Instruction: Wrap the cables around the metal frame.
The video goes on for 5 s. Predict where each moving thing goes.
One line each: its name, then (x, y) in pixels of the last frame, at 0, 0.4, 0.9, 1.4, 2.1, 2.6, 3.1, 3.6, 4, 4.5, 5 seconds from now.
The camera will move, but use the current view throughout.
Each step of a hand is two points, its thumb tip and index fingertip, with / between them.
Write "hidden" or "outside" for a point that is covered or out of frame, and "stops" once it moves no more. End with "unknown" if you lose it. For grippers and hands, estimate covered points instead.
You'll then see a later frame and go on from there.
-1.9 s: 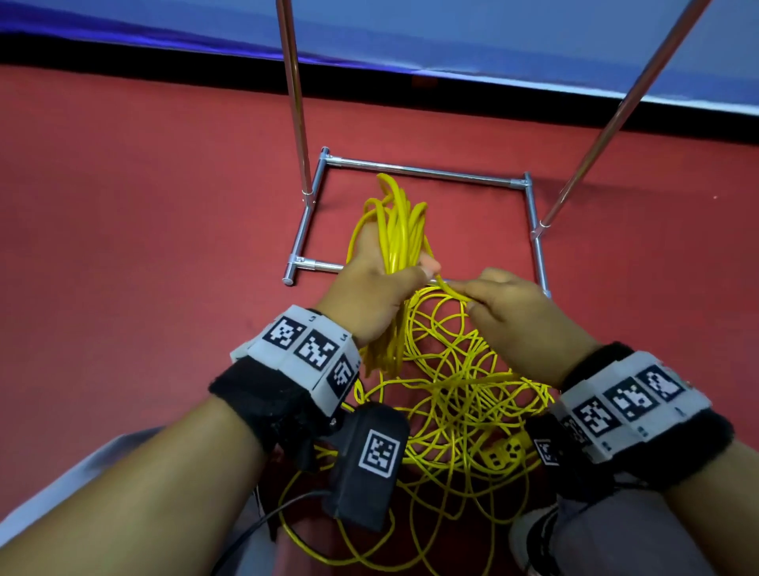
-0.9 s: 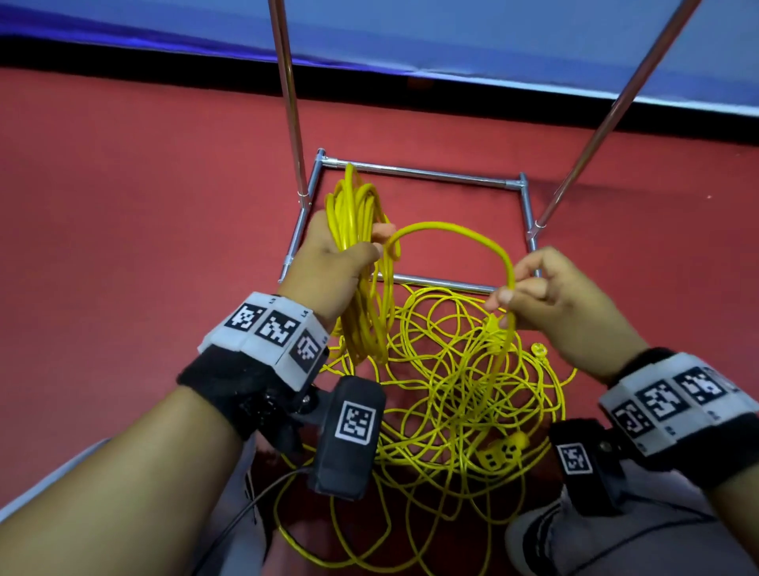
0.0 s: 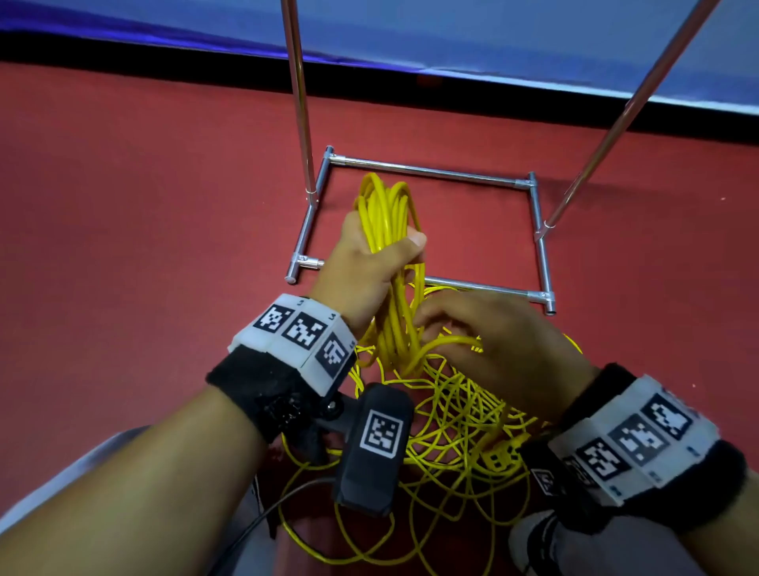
yellow extension cord: (393, 276) (419, 295) (424, 311) (407, 288) (437, 314) (441, 296) (402, 253) (379, 257) (414, 295) (373, 266) (363, 264)
left hand: (426, 232)/(406, 227) (455, 263)/(435, 243) (464, 289)/(452, 276) (436, 263)/(425, 234) (468, 259)/(454, 277) (464, 228)/(454, 256) (406, 175)/(403, 202) (414, 233)/(385, 211) (438, 273)/(425, 248) (404, 224)/(380, 214) (397, 226)/(372, 213)
right hand: (435, 353)/(412, 323) (447, 331)/(450, 306) (451, 288)/(497, 265) (475, 315)/(471, 308) (497, 241)/(501, 251) (463, 324)/(456, 324) (464, 360)/(454, 352) (430, 323)/(406, 317) (452, 286)/(463, 260) (488, 286)/(498, 272) (525, 287)/(517, 294)

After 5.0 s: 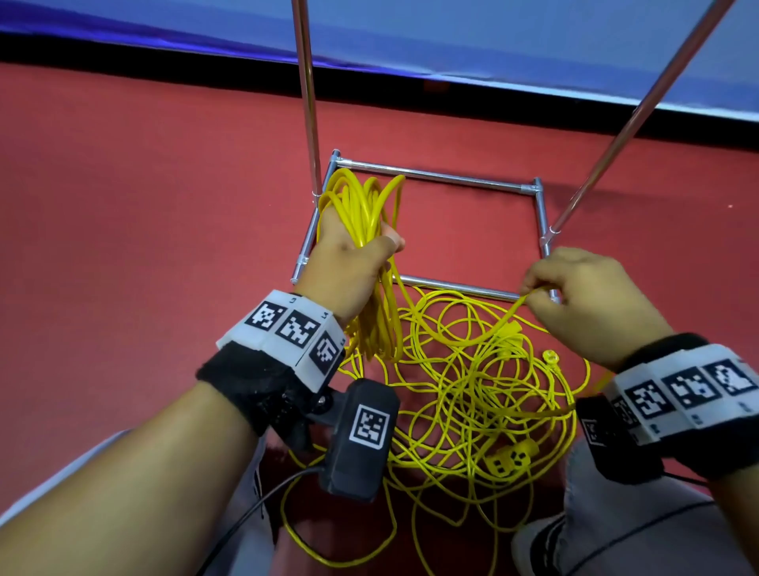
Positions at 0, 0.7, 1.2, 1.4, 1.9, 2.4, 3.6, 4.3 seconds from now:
yellow extension cord: (371, 267) (432, 313) (398, 294) (408, 301) (422, 317) (423, 315) (403, 301) (436, 323)
left hand: (407, 230)/(381, 217) (465, 277)/(449, 251) (434, 243)/(419, 235) (441, 256)/(430, 250) (470, 282)/(463, 273) (472, 285)/(462, 280) (425, 260)/(421, 246) (470, 304)/(478, 268)
right hand: (532, 292)/(524, 299) (450, 295)/(500, 267) (490, 265)/(500, 254) (484, 254)/(486, 254) (467, 260)/(472, 251) (471, 257)/(484, 253) (484, 297)/(462, 310) (465, 261)/(489, 245)

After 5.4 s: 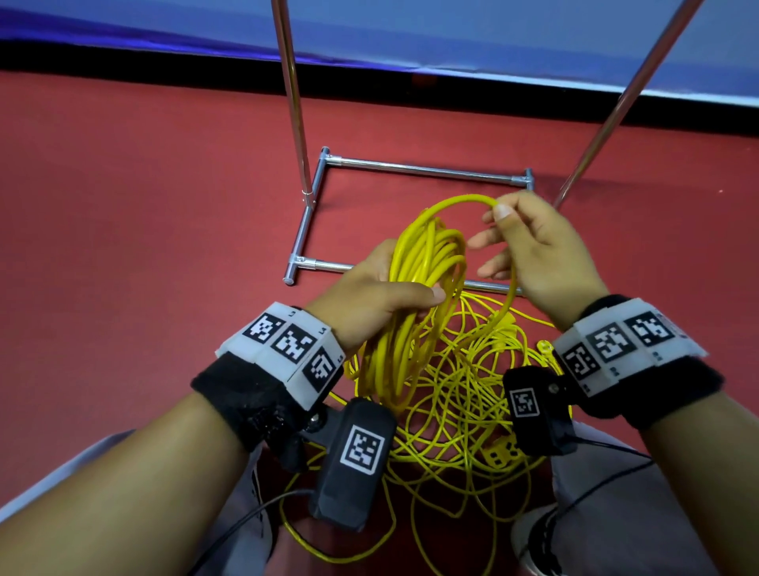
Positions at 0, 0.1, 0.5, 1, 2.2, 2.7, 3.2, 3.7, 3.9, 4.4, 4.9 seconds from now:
yellow extension cord: (415, 309) (416, 309) (415, 289) (407, 300) (404, 310) (404, 315) (399, 310) (410, 302) (418, 273) (397, 285) (422, 279)
left hand: (444, 293)/(438, 256) (445, 286)/(439, 255) (436, 266)/(431, 241) (441, 282)/(423, 251) (443, 281)/(432, 281) (434, 282)/(425, 298) (430, 289)/(431, 292) (440, 268)/(432, 279) (441, 220)/(431, 230) (442, 233)/(430, 264) (447, 212)/(446, 245)
right hand: (498, 205)/(486, 223) (482, 220)/(470, 234) (433, 304)/(438, 299) (481, 293)/(492, 290) (454, 283)/(462, 286) (457, 265)/(454, 258) (439, 291)/(435, 302) (447, 278)/(441, 299) (435, 349)/(431, 355) (494, 318)/(499, 327) (488, 340)/(481, 332)

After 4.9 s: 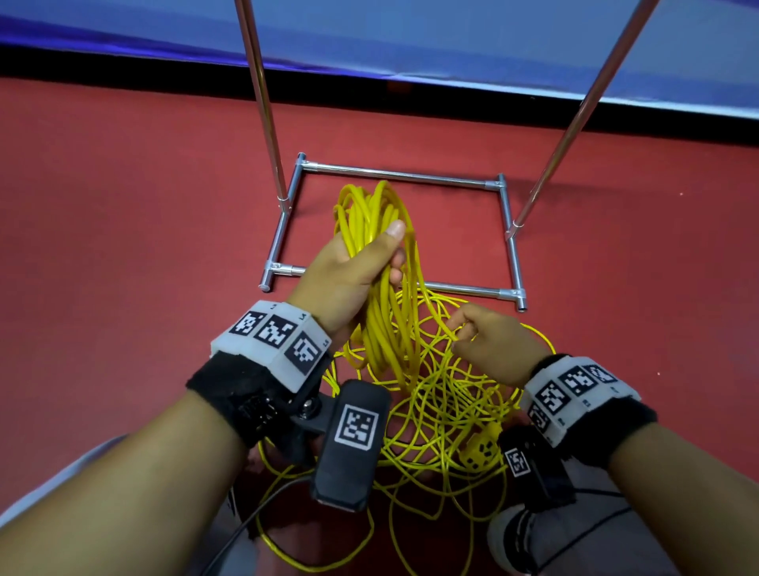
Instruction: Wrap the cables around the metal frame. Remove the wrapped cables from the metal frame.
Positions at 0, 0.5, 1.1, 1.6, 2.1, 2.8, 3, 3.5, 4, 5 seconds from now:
yellow extension cord: (385, 285) (346, 255) (356, 298) (339, 282) (321, 279) (379, 321) (394, 326) (377, 298) (370, 310) (395, 355)
left hand: (402, 220)/(401, 252) (342, 176)/(344, 202) (402, 277)/(383, 283) (366, 240)/(359, 233) (353, 236)/(344, 249) (423, 273)/(422, 288) (428, 285)/(422, 294) (402, 254)/(392, 272) (421, 300)/(404, 288) (425, 353)/(405, 341)
right hand: (454, 343)/(447, 335) (452, 369)/(449, 373) (407, 281)/(437, 268) (441, 312)/(438, 348) (453, 307)/(474, 309) (408, 293)/(442, 258) (414, 282)/(460, 243) (439, 289)/(435, 278) (435, 282)/(420, 274) (427, 331)/(415, 287)

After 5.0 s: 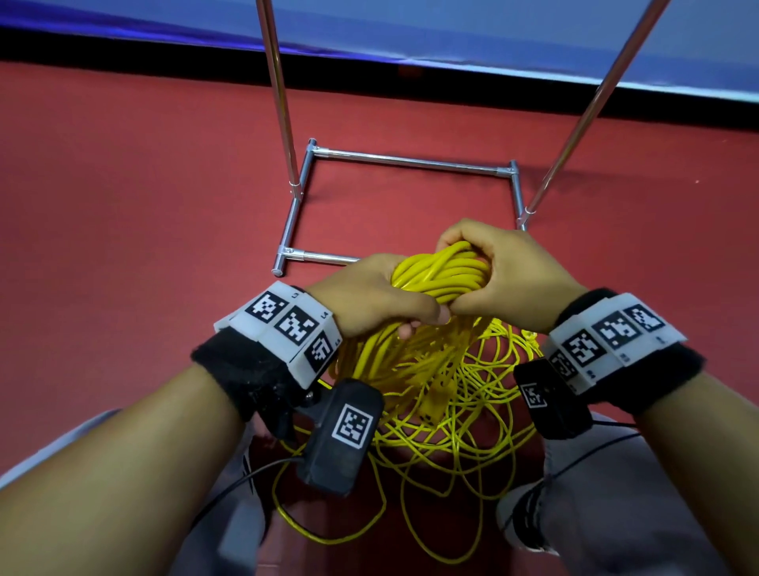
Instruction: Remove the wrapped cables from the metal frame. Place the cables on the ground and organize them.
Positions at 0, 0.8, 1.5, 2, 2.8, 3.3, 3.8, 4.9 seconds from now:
yellow extension cord: (417, 327) (438, 336) (510, 490) outside outside outside outside outside
left hand: (448, 324)/(429, 313) (431, 326)/(406, 266) (471, 440)/(477, 410) (466, 574)/(473, 536) (500, 575)/(489, 542) outside/(484, 527) (477, 552)/(468, 508) (463, 496)/(456, 487)
right hand: (447, 306)/(438, 261) (479, 298)/(493, 263) (555, 447)/(566, 420) outside/(526, 559) outside/(557, 556) outside/(550, 546) (566, 573)/(567, 535) (545, 498)/(543, 488)

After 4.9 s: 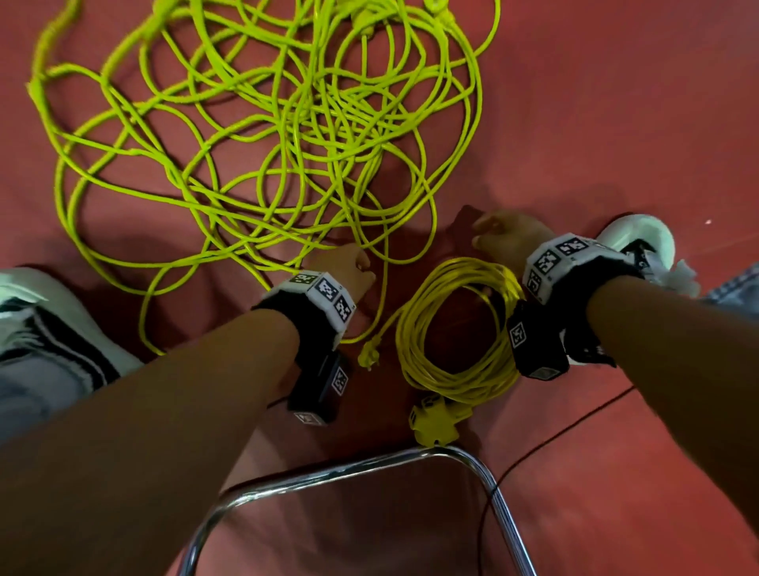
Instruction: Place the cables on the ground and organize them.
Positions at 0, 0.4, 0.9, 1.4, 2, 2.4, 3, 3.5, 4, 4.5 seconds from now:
tangled yellow extension cord: (282, 137) (282, 137) (282, 137) (282, 137) (282, 122) (237, 119) (145, 87) (123, 87) (154, 90) (133, 95)
left hand: (371, 271)/(365, 264) (217, 214)/(203, 197) (209, 201)/(198, 184) (263, 163)/(254, 151) (266, 141)/(261, 130) outside unknown
right hand: (473, 240)/(472, 229) (378, 192)/(380, 178) (306, 115)/(326, 102) (434, 54)/(443, 41) (471, 27)/(486, 34) outside outside unknown

